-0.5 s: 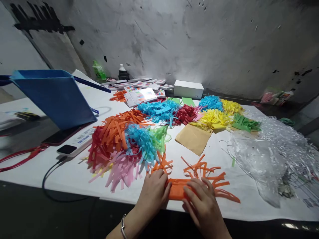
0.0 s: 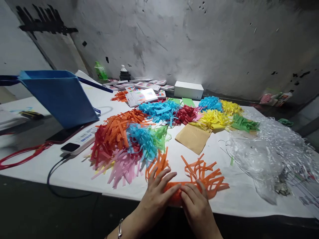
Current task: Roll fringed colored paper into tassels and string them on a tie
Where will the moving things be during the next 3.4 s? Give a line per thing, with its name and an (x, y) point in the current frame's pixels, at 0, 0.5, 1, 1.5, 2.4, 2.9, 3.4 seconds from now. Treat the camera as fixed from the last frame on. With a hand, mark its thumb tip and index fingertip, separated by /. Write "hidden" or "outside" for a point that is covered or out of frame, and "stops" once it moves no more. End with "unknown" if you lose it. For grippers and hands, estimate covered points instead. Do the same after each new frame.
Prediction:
orange fringed paper: (178, 191) (176, 194) (176, 193) (173, 192) (176, 200) (176, 204) (176, 203)
left hand: (173, 189)/(179, 188) (163, 201)/(170, 187) (164, 193)/(167, 198) (165, 187)/(166, 190) (168, 197)/(170, 202) (168, 199)/(169, 206) (169, 197)/(170, 200)
right hand: (186, 198)/(178, 192) (186, 199)/(180, 194) (190, 191)/(186, 196) (185, 188)/(181, 190) (189, 202)/(182, 199) (189, 205)/(185, 208) (187, 206)/(180, 202)

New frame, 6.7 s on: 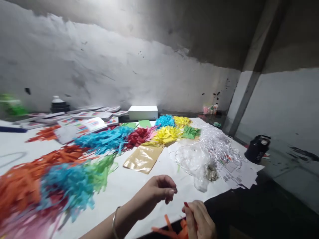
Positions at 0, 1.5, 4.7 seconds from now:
left hand: (177, 193)/(175, 189) outside (135, 198)/(141, 201)

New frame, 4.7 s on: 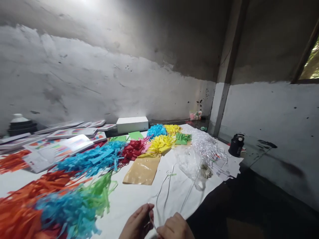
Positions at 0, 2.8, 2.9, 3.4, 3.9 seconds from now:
long white ribbon: (162, 202) (189, 202) (198, 208) (169, 197) (152, 190)
clear plastic bag: (190, 165) (189, 174) (188, 166) stops
left hand: (150, 205)/(153, 208) (180, 146)/(178, 145) (181, 158)/(179, 156) (172, 206)/(171, 213) (87, 192)/(86, 197)
right hand: (162, 235)/(160, 237) (197, 206)/(191, 216) (198, 194)/(193, 201) (172, 185)/(170, 182) (192, 147)/(192, 150)

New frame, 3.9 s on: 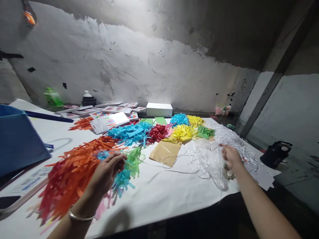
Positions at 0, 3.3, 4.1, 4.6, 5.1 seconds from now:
long white ribbon: (174, 171) (166, 168) (162, 173) (167, 172) (165, 173)
metal needle: hidden hidden (133, 204) (146, 205) (146, 203)
left hand: (127, 156)/(126, 160) (85, 163)/(85, 160) (125, 203)/(130, 205) (145, 205)/(147, 211) (148, 201)/(150, 210)
right hand: (218, 142)/(216, 145) (132, 191)/(135, 198) (140, 206)/(134, 212) (152, 208)/(146, 214) (151, 213)/(147, 217)

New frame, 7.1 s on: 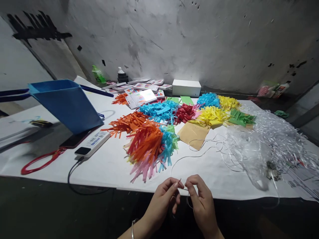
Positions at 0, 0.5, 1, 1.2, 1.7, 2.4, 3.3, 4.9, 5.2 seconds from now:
long white ribbon: (193, 156) (192, 157) (192, 156) (192, 156) (193, 156) (193, 157) (201, 166) (205, 136) (207, 135)
metal needle: (179, 181) (182, 186) (184, 179) (185, 181) (189, 187) hidden hidden (187, 142) (184, 146)
light green paper tassel: hidden hidden hidden hidden hidden hidden hidden (168, 140) (174, 168)
left hand: (180, 181)/(181, 188) (181, 187)/(183, 191) (181, 180)/(180, 188) (187, 184)/(190, 190) (190, 195)/(186, 204) (180, 196)/(180, 205) (160, 154)/(161, 158) (171, 130)/(173, 130) (175, 161)/(180, 160)
right hand: (189, 183)/(186, 190) (187, 185)/(183, 189) (179, 189)/(174, 191) (182, 179)/(178, 182) (189, 170)/(188, 175) (200, 177)/(199, 182) (241, 160)/(243, 159) (191, 146)/(186, 144) (187, 147)/(181, 149)

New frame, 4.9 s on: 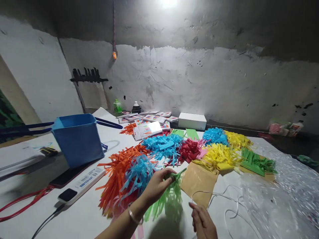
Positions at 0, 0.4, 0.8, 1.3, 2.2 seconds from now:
long white ribbon: (214, 194) (218, 199) (217, 202) stops
metal needle: (192, 200) (187, 213) (186, 231) outside outside
light green paper tassel: (168, 193) outside outside outside outside
left hand: (174, 178)/(176, 177) (173, 238)/(180, 238) outside outside outside
right hand: (197, 210)/(190, 202) (191, 219)/(183, 217) outside outside outside

